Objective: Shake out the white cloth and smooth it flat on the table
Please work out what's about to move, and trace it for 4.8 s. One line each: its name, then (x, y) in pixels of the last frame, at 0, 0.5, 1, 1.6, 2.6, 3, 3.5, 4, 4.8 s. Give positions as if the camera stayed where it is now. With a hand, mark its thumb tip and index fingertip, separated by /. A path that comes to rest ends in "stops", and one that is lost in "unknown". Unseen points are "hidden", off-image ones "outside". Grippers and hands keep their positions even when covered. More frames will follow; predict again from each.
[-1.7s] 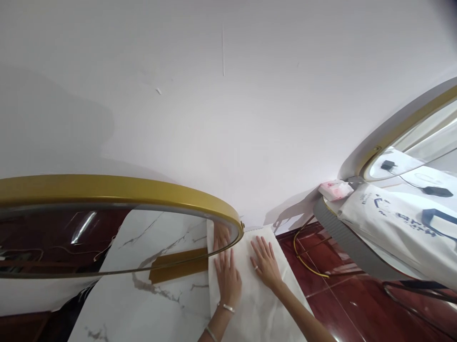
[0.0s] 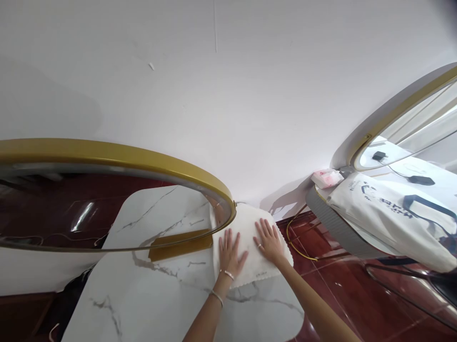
white cloth: (250, 244) (254, 291) (254, 267) (251, 291) (206, 305) (216, 303) (178, 312) (151, 324) (140, 299)
left hand: (244, 248)/(239, 231) (248, 305)/(243, 281) (250, 280)/(244, 259) (229, 269)/(221, 254) (188, 268)/(187, 252) (220, 263)/(218, 245) (190, 270)/(188, 252) (157, 279)/(158, 262) (134, 263)/(135, 249)
right hand: (255, 234)/(256, 220) (263, 300)/(263, 277) (263, 274)/(263, 254) (256, 301)/(255, 279) (209, 340)/(204, 308) (217, 338)/(213, 307) outside/(176, 318) (159, 328)/(157, 303) (142, 263)/(146, 244)

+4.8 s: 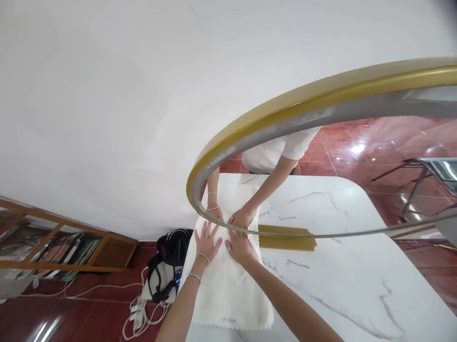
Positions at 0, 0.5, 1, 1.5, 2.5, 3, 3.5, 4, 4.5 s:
white cloth: (228, 273) (223, 289) (232, 304) (217, 293) (305, 293) (339, 299) outside (445, 213) (373, 205)
left hand: (219, 238)/(219, 224) (206, 262)/(202, 247) (216, 289)/(213, 270) (194, 304)/(190, 285) (291, 309)/(291, 292) (300, 287)/(293, 270) (380, 314)/(405, 307) outside outside
right hand: (227, 239)/(229, 223) (210, 257)/(211, 241) (230, 284)/(228, 261) (202, 290)/(200, 276) (302, 322)/(293, 309) unknown

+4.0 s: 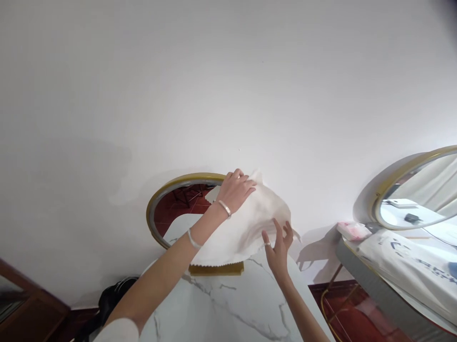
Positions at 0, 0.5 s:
left hand: (255, 190)/(253, 190) (261, 202)/(262, 202)
right hand: (265, 234)/(273, 222) (267, 224)/(270, 216)

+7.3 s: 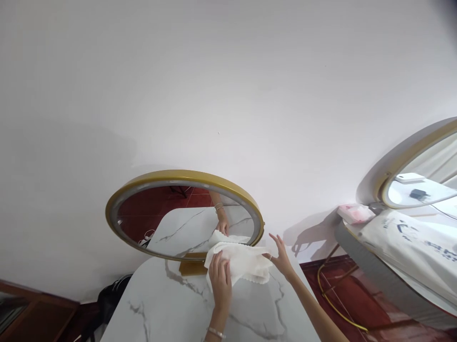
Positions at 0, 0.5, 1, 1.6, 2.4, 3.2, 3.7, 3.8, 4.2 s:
white cloth: (241, 262) (243, 265) (241, 281) (243, 294) outside (278, 315) (270, 286) (269, 285) (274, 303)
left hand: (227, 264)/(230, 262) (217, 264)/(215, 258) (204, 296)/(211, 296) (199, 314)/(205, 314) (218, 297)/(223, 302) (252, 268)/(244, 254) (249, 246)/(244, 240) (250, 247)/(246, 239) (258, 316)/(254, 290)
right hand: (265, 250)/(269, 237) (280, 266)/(270, 253) (283, 278)/(284, 289) (291, 290)/(289, 288) (350, 295)/(345, 280) (265, 272)/(263, 257) (256, 249)/(257, 238) (258, 250)/(259, 238) (287, 299)/(284, 275)

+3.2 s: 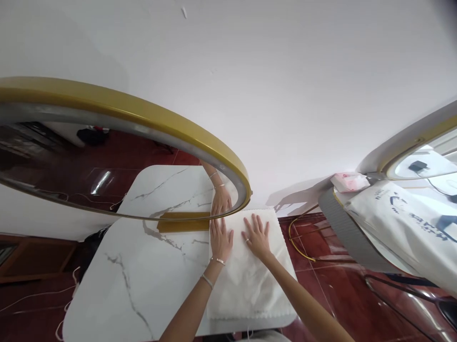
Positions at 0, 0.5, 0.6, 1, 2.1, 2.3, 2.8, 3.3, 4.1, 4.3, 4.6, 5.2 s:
white cloth: (250, 266) (246, 242) (246, 242) (248, 258) (250, 259) (249, 243) (248, 272) (249, 274) (187, 279) (196, 277) (212, 278) (171, 281)
left hand: (231, 229)/(225, 216) (231, 208)/(227, 202) (232, 210)/(228, 202) (232, 267)/(231, 248) (234, 268)/(233, 250) (235, 254)/(232, 237) (230, 283)/(229, 265) (230, 237)/(224, 222) (178, 242)/(171, 227) (193, 243)/(199, 229) (225, 250)/(221, 228) (186, 251)/(185, 230)
right hand: (244, 231)/(244, 218) (238, 211)/(241, 201) (240, 212)/(242, 201) (261, 254)/(262, 236) (264, 270)/(267, 251) (262, 250)/(265, 234) unknown

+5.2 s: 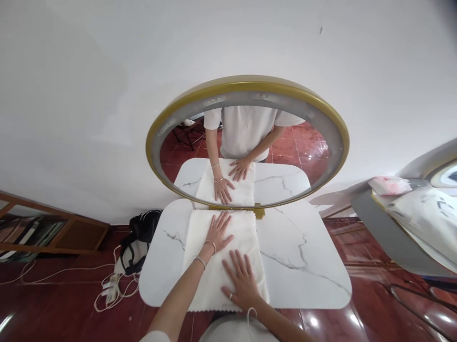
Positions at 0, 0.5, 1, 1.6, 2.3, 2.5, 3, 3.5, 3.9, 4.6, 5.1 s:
white cloth: (224, 258) (210, 259) (197, 237) (194, 251) (189, 239) (185, 250) (190, 264) (179, 250) (205, 264) (211, 266) (185, 268)
left hand: (233, 235)/(232, 216) (198, 236)/(195, 223) (188, 214)/(186, 205) (192, 225)/(193, 214) (180, 215)/(177, 207) (171, 233)/(167, 222) (181, 263)/(177, 247) (168, 251)/(164, 239) (195, 264)/(188, 249) (197, 265)/(195, 249) (173, 268)/(171, 253)
right hand: (223, 288)/(223, 261) (225, 241)/(225, 225) (202, 218)/(205, 205) (196, 229)/(196, 216) (192, 216)/(192, 206) (181, 240)/(181, 236) unknown

